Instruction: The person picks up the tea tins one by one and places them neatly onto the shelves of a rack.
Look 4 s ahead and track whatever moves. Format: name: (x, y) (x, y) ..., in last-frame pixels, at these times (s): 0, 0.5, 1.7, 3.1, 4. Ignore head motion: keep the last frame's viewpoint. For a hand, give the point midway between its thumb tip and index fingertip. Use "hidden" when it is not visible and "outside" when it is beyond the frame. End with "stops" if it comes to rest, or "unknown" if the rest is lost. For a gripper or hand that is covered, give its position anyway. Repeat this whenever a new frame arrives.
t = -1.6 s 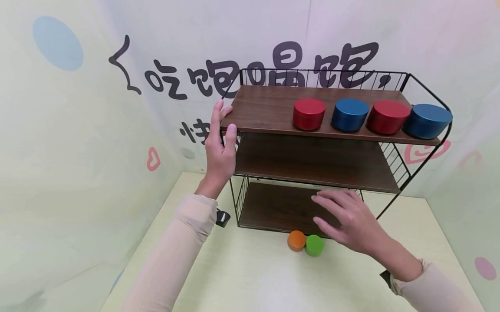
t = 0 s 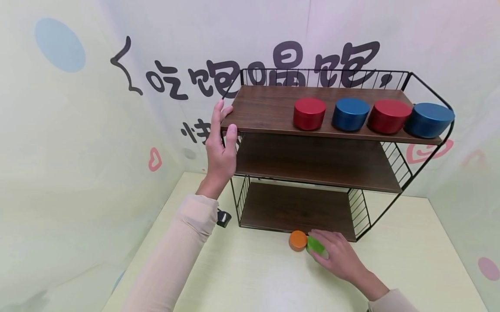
green round tea tin: (316, 245) (317, 246) (316, 246) (312, 237) (304, 228)
right hand: (303, 243) (303, 246) (305, 247) (301, 241) (293, 232)

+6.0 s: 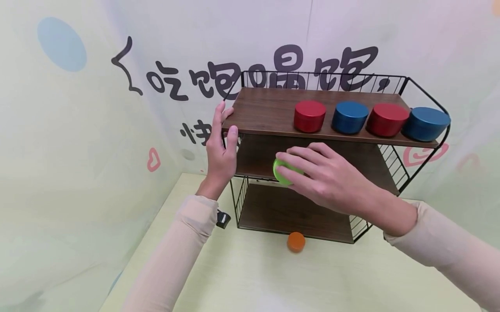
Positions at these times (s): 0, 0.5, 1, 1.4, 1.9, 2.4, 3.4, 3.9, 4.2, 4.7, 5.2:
green round tea tin: (286, 171) (279, 153) (277, 130) (275, 116) stops
right hand: (277, 179) (270, 163) (265, 140) (264, 125) (264, 118) (272, 113) (289, 169) (287, 204) (285, 216) (288, 228) (289, 235)

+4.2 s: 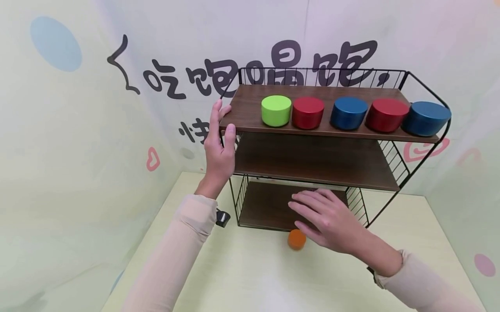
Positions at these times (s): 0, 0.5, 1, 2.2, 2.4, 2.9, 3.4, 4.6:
orange round tea tin: (296, 239) (296, 239) (296, 239) (296, 238) (296, 238) (294, 238) (291, 237) (276, 226)
right hand: (284, 214) (288, 226) (289, 233) (290, 240) (289, 240) (287, 240) (284, 240) (272, 230)

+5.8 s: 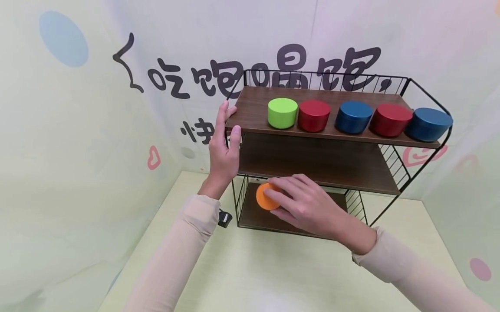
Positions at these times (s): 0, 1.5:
orange round tea tin: (269, 196) (247, 111)
right hand: (261, 203) (239, 117)

